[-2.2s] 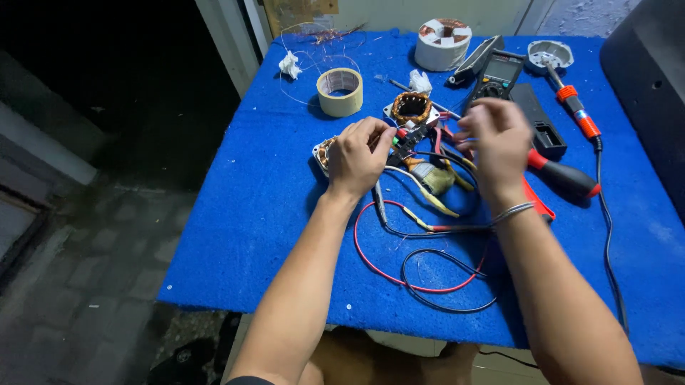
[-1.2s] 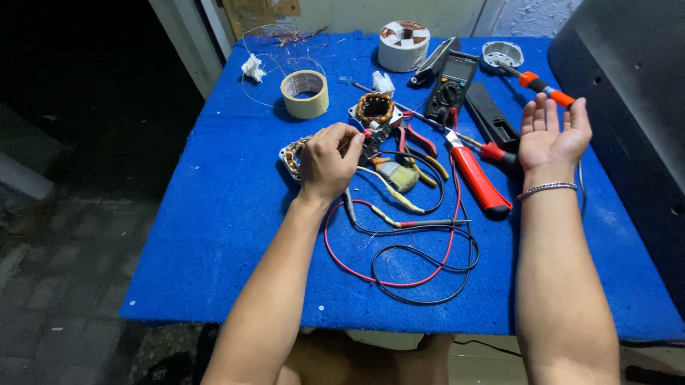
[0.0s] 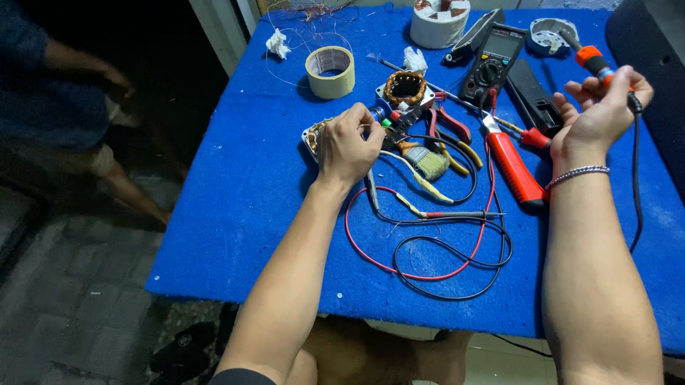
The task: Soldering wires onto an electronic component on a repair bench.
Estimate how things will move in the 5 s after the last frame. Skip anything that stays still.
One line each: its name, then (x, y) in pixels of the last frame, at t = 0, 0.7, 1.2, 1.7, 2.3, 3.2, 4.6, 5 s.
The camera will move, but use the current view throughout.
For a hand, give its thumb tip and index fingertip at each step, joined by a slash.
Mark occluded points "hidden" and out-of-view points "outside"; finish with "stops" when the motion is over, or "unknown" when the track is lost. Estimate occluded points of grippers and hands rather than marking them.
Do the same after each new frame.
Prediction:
orange soldering iron: (599, 68) (589, 68) (578, 68) (510, 104) (467, 126) (460, 129) (456, 130) (463, 128)
right hand: (631, 68)/(621, 71) (627, 75)/(615, 71) (588, 64)/(586, 58) (529, 84)/(528, 99) (459, 110)/(466, 116) (448, 121)/(456, 119) (445, 121)/(455, 122) (461, 117)/(467, 120)

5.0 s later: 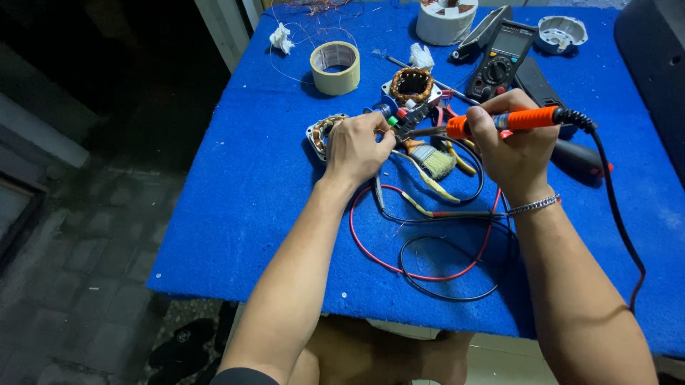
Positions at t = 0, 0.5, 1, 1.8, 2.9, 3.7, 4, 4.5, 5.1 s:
orange soldering iron: (486, 124) (490, 123) (612, 74) (598, 61) (570, 75) stops
left hand: (390, 130)/(384, 132) (391, 131)/(385, 132) (392, 132)/(388, 134) (391, 127)/(385, 128) (392, 127)/(386, 128) (396, 125)/(387, 128) (396, 123)/(387, 129) (399, 123)/(391, 128) (404, 127)/(402, 126)
right hand: (477, 114)/(482, 117) (478, 110)/(485, 113) (612, 64)/(604, 72) (638, 67)/(587, 56) (603, 39)/(570, 45) (412, 149)/(405, 138) (419, 146)/(416, 138) (430, 125)/(436, 98) (422, 127)/(418, 117)

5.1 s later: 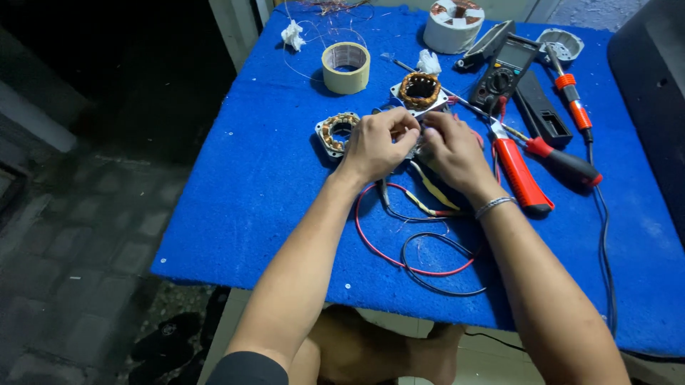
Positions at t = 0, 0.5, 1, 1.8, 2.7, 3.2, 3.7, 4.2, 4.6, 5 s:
black switch with coloured push buttons: (420, 126) (418, 141) (439, 121) (435, 116) (437, 108) (433, 115) stops
left hand: (416, 129)/(413, 128) (422, 141)/(420, 140) (418, 115)/(413, 109) (417, 112)/(410, 115) (417, 114)/(412, 104) (419, 121)/(407, 105) (427, 127)/(408, 105) (434, 132)/(407, 107) (429, 129)/(401, 109) (428, 132)/(405, 105)
right hand: (430, 130)/(427, 120) (416, 147)/(419, 146) (457, 118)/(454, 103) (453, 122)/(454, 105) (458, 116)/(456, 100) (450, 124)/(460, 104) (443, 129)/(460, 101) (442, 128)/(459, 104) (443, 128)/(470, 86) (447, 137)/(464, 94)

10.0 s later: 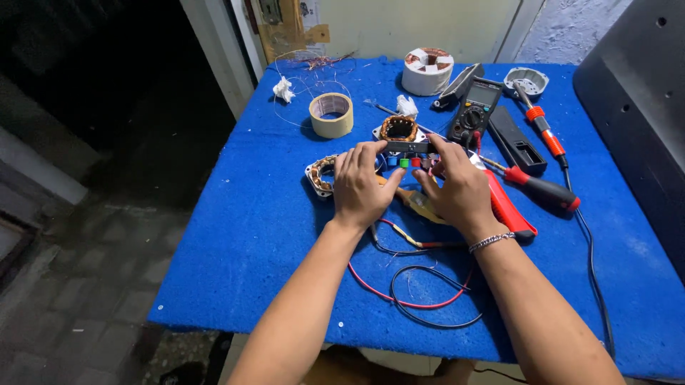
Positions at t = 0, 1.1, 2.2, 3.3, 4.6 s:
right hand: (415, 174)/(430, 135) (419, 171)/(433, 134) (413, 174)/(430, 131) (418, 175)/(429, 135) (440, 156)/(436, 150)

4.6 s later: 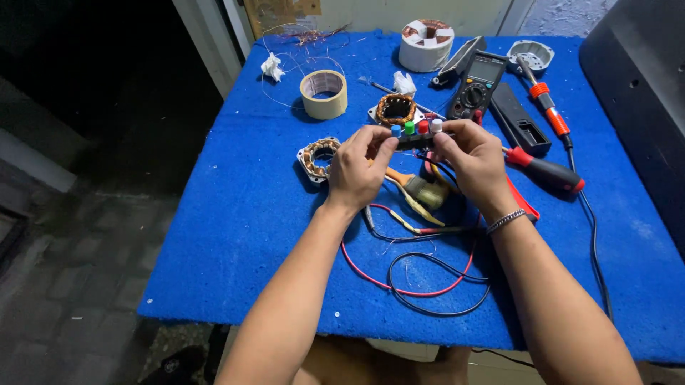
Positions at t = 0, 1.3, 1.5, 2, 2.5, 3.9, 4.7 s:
blue spool of solder wire: (373, 146) (373, 146) (373, 146) (373, 146) (368, 144) (411, 129) (401, 128)
red-handled needle-nose pliers: hidden (435, 151) (435, 150) (450, 134) (474, 114) (476, 129) (476, 129)
left hand: (395, 139)/(387, 133) (346, 133)/(341, 129) (350, 143)/(346, 138) (352, 127)/(345, 132) (369, 150)/(358, 138) (405, 147)/(392, 130) (403, 144)/(389, 131)
right hand: (439, 136)/(435, 130) (466, 130)/(467, 123) (447, 157)/(454, 151) (466, 131)/(472, 128) (493, 116)/(492, 121) (415, 157)/(416, 149) (420, 152)/(419, 144)

